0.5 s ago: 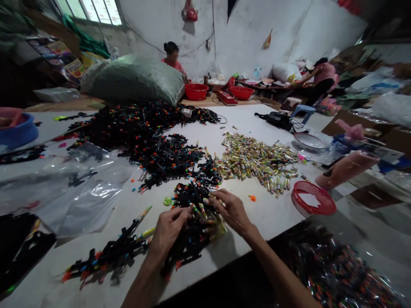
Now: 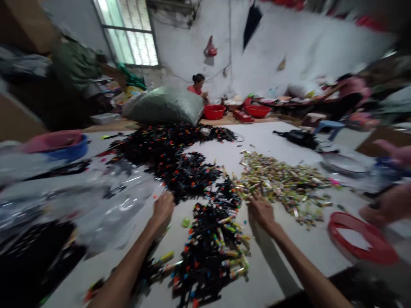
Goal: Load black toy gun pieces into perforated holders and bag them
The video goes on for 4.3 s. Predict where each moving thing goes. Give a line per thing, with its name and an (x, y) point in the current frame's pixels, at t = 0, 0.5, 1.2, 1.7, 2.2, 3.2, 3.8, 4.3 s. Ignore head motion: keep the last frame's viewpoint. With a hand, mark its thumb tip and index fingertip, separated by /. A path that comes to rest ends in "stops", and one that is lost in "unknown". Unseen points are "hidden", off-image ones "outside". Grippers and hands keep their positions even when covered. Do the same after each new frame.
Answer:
black toy gun piece: hidden hidden (223, 240) (218, 259) (219, 264) (220, 276) (211, 232) hidden
yellow-green candy tube: hidden (248, 220) (236, 232) (227, 252) (223, 257) (238, 267) (226, 229) hidden
right hand: (250, 205)/(247, 204) (248, 212)/(245, 214) (242, 240)/(236, 235) (231, 260)/(225, 257) (228, 260)/(220, 256) (240, 273)/(237, 282) (233, 222)/(229, 225) (251, 200)/(250, 200)

